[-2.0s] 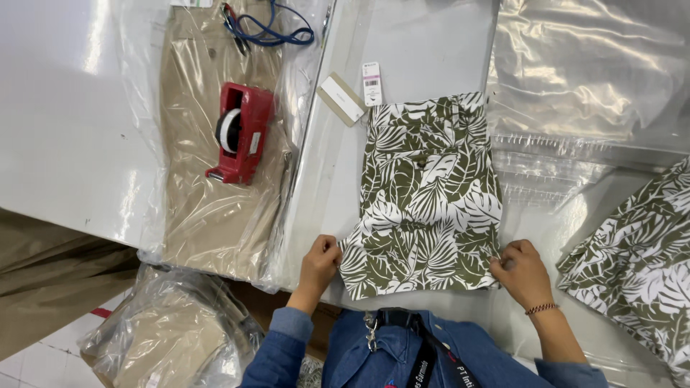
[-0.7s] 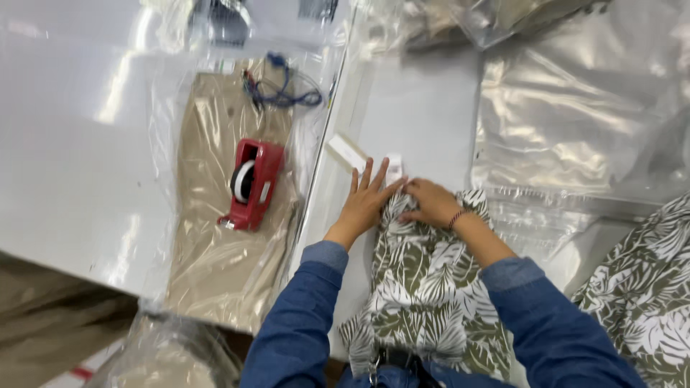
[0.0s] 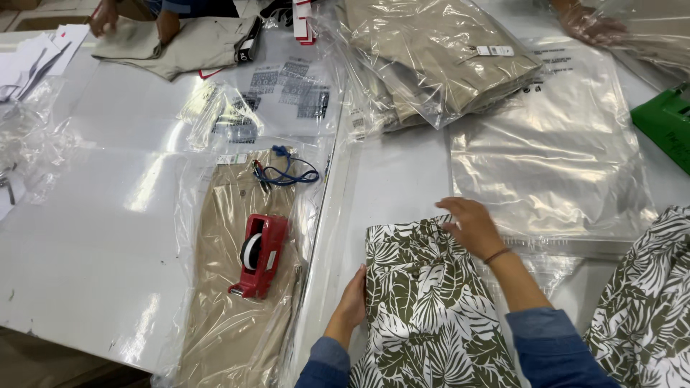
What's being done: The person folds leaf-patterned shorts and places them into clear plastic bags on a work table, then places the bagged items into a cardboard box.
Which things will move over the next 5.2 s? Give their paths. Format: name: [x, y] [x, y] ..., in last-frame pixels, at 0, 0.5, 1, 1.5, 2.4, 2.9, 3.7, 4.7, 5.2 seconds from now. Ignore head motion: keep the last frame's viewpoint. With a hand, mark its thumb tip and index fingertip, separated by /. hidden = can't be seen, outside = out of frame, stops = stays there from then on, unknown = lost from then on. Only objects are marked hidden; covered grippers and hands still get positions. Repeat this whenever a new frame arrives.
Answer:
green leaf-patterned shorts: [429, 310] [433, 313] [433, 313] [433, 313] [433, 313] [433, 313] [425, 316] [433, 315] [405, 250]
clear plastic bag: [544, 145] [544, 148] [526, 181] [520, 220] [483, 241] [474, 188] [385, 152] [435, 265] [408, 257]
left hand: [364, 271]/[379, 269] [420, 280]/[432, 273] [455, 252]/[458, 235] [430, 303]/[409, 268] [459, 283]/[465, 276] [290, 236]/[281, 195] [367, 205]/[367, 200] [361, 370]/[371, 366] [355, 372]/[350, 372]
right hand: [442, 231]/[437, 212] [528, 196]/[522, 192] [466, 282]/[463, 277] [508, 274]/[509, 265] [463, 311]/[469, 284] [528, 263]/[528, 242] [380, 268]/[375, 243] [497, 304]/[483, 300] [462, 292]/[468, 266]

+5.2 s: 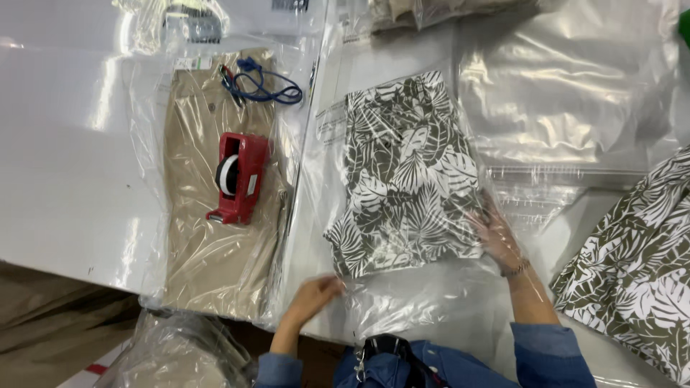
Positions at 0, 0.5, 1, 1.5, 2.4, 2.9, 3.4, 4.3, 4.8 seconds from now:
green leaf-patterned shorts: [410, 178] [403, 176] [410, 199] stops
clear plastic bag: [404, 183] [405, 179] [404, 182] [410, 181] [404, 191] [396, 180] [398, 176] [382, 126] [382, 126]
green leaf-patterned shorts: [638, 264] [638, 264] [638, 264] [638, 264] [638, 264] [638, 264] [638, 264] outside outside
left hand: [346, 296]/[340, 294] [328, 249]/[334, 249] [367, 312]/[372, 311] [362, 329]/[377, 324] [311, 292]/[303, 272] [325, 280]/[331, 277] [310, 244]/[314, 244] [363, 243]/[340, 215] [472, 324]/[481, 280]
right hand: [459, 220]/[469, 193] [467, 226]/[486, 205] [458, 268]/[485, 240] [370, 361]/[380, 350] [633, 311]/[653, 293] [480, 250]/[482, 234] [489, 206]/[491, 207] [593, 213]/[641, 194] [687, 271]/[683, 270]

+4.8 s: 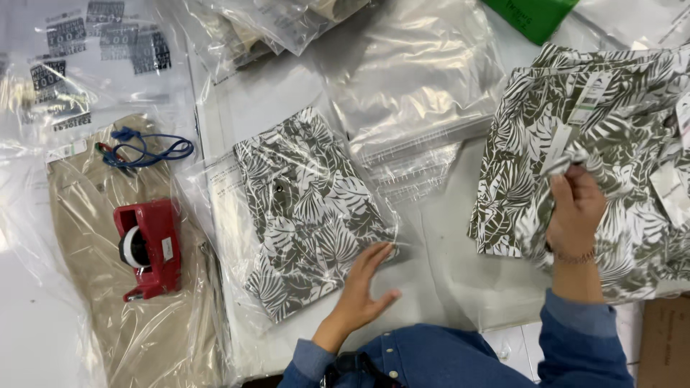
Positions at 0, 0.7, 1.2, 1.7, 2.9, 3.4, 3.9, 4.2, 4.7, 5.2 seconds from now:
green leaf-patterned shorts: [615, 205] [367, 256] [378, 251] [382, 256] [381, 247] [380, 247] [378, 246] [377, 249] [269, 121] [305, 187]
left hand: [399, 297]/[396, 255] [271, 291]/[242, 271] [369, 215]/[375, 238] [373, 232]/[369, 250] [343, 212]/[350, 223] [343, 204]/[347, 207] [306, 212]/[303, 209] [269, 218]/[266, 225] [181, 335]/[161, 135] [243, 286]/[236, 268]
right hand: [541, 183]/[538, 184] [404, 169]/[385, 161] [386, 224]/[385, 218] [381, 218]/[379, 227] [375, 209]/[367, 206] [367, 215]/[367, 215] [381, 217]/[383, 209] [432, 150]/[442, 149] [293, 177]/[291, 90] [379, 187]/[381, 169]

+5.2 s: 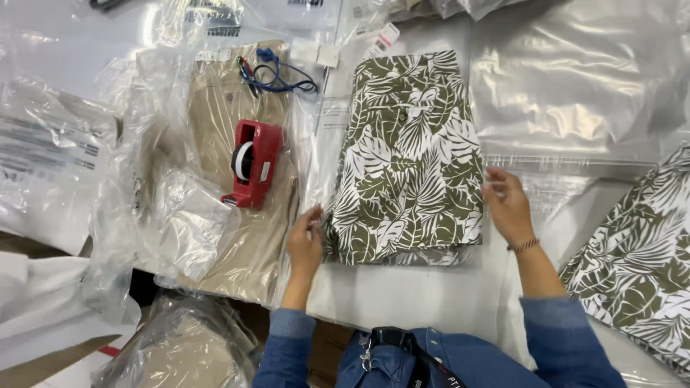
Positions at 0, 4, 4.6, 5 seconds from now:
green leaf-patterned shorts: [408, 162] [408, 162] [419, 214] [422, 226]
clear plastic bag: [571, 81] [565, 2] [434, 0] [430, 36]
left hand: [320, 228]/[321, 210] [408, 105]/[374, 62] [372, 82]/[399, 73] [389, 125]/[398, 123]

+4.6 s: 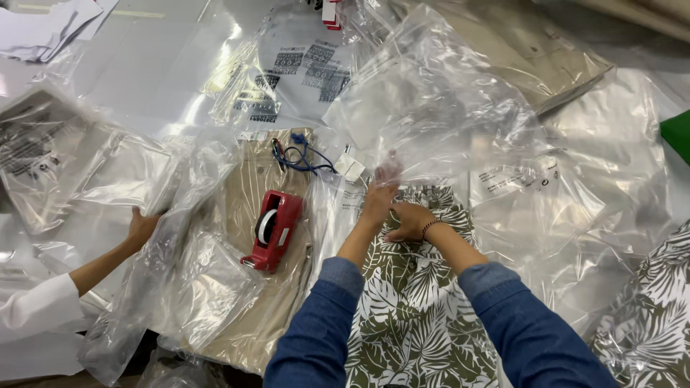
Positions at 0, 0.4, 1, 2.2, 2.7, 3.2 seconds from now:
green leaf-patterned shorts: [423, 291] [424, 298] [438, 317] [421, 231] [407, 237] [404, 233]
clear plastic bag: [431, 113] [429, 137] [411, 179] [414, 205] [414, 250] [409, 247]
left hand: [381, 171]/[404, 164] [395, 206]/[402, 205] [381, 244]/[403, 255] [349, 313]/[343, 290] outside/[397, 375] [361, 355]/[355, 334]
right hand: [383, 246]/[389, 214] [406, 262]/[413, 243] [417, 288]/[407, 289] [474, 187]/[468, 181] [453, 202]/[443, 201] [493, 268]/[481, 249]

